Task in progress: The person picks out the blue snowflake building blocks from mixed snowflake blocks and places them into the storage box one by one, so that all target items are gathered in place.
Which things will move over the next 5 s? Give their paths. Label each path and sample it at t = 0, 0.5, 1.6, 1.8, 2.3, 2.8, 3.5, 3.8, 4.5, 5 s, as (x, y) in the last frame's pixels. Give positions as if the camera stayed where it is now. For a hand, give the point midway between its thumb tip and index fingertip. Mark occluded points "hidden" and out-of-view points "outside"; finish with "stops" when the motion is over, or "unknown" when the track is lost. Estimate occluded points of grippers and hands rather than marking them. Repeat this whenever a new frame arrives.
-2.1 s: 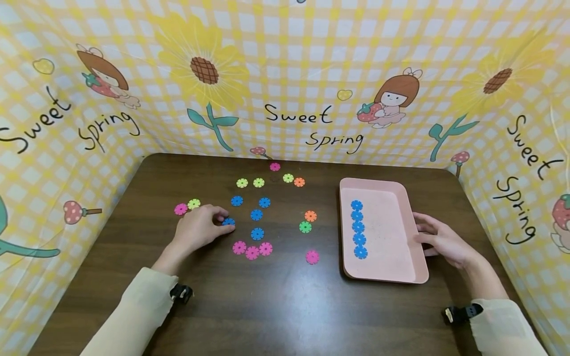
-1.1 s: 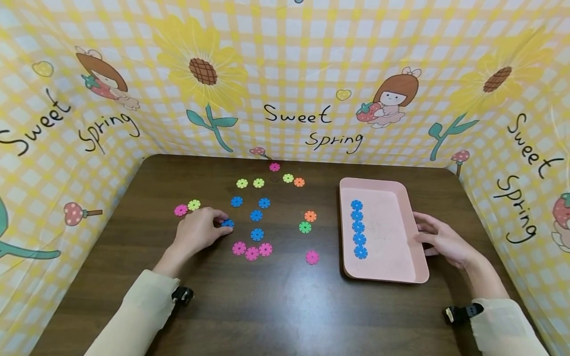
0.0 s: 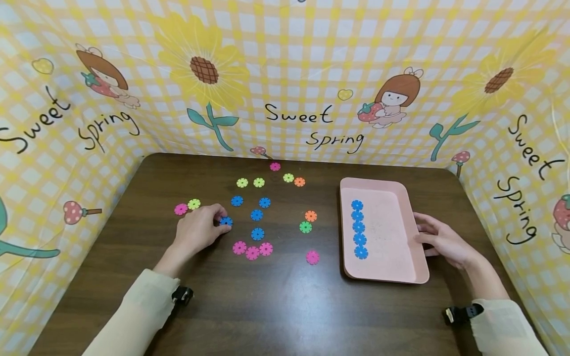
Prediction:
blue snowflake block: (226, 222) (229, 219) (304, 214) (323, 219) (359, 233) (380, 245) (382, 251) stops
left hand: (220, 221) (224, 218) (297, 215) (316, 219) (352, 233) (372, 245) (375, 250) (372, 243) (320, 226) (263, 209)

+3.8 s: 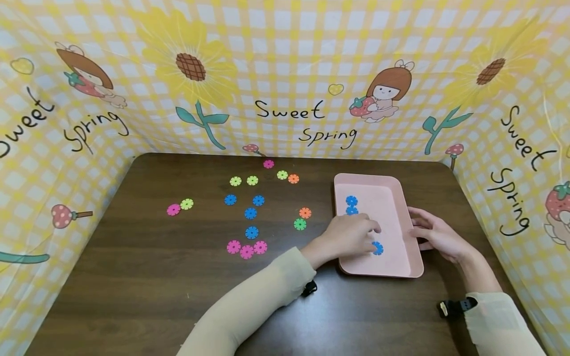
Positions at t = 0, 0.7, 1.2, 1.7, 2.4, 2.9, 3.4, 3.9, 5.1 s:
blue snowflake block: (231, 200) (231, 200) (231, 200) (231, 200) (230, 199) (230, 200) (230, 199) (237, 191) (343, 215)
left hand: (367, 239) (314, 223) (256, 207) (223, 197) (221, 198) (221, 200) (221, 199) (230, 191) (334, 215)

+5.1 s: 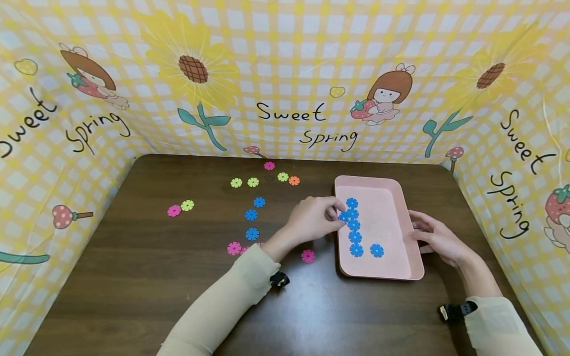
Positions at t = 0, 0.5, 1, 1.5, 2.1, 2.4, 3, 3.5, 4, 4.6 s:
blue snowflake block: (344, 217) (368, 229) (374, 235) stops
left hand: (334, 217) (359, 228) (365, 232) (362, 229) (355, 231) (342, 230) (282, 225) (249, 224) (246, 233) (246, 232)

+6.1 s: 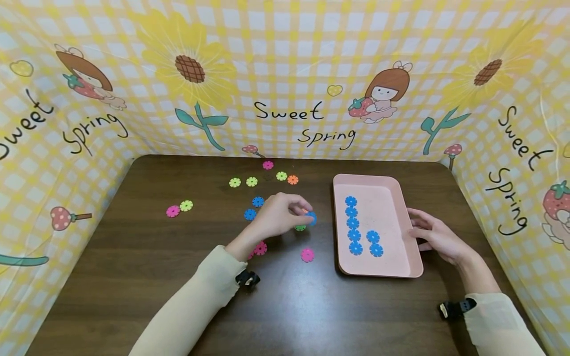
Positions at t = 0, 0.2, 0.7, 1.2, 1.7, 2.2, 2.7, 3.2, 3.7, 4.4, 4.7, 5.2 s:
blue snowflake block: (311, 218) (329, 217) (364, 215) (372, 219) (371, 223) stops
left hand: (304, 216) (320, 214) (355, 213) (364, 216) (362, 217) (356, 209) (327, 202) (279, 204) (242, 208) stops

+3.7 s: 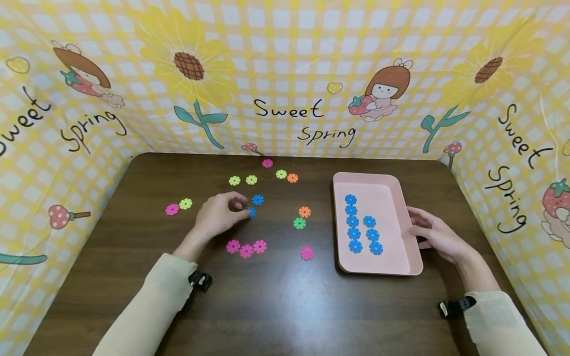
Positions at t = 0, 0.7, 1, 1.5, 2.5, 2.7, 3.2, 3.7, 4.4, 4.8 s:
blue snowflake block: (251, 213) (250, 211) (248, 211) (249, 211) (318, 201) (335, 201) (365, 205) (367, 207) stops
left hand: (242, 206) (242, 211) (242, 211) (244, 210) (310, 201) (326, 200) (355, 205) (361, 204) (360, 205) (356, 201)

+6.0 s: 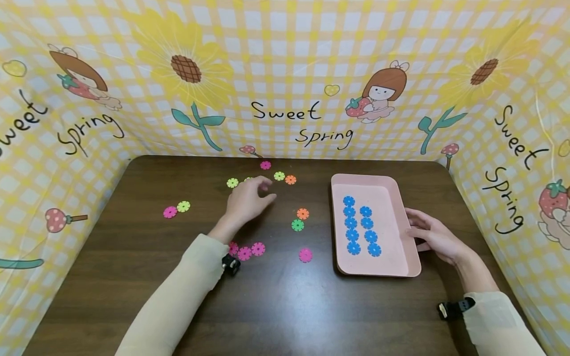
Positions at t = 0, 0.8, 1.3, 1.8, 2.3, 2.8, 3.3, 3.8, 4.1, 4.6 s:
blue snowflake block: (256, 201) (256, 201) (256, 202) (266, 197) (297, 188) (333, 189) (359, 193) (364, 197) stops
left hand: (265, 189) (250, 201) (250, 202) (260, 197) (290, 189) (325, 189) (350, 192) stops

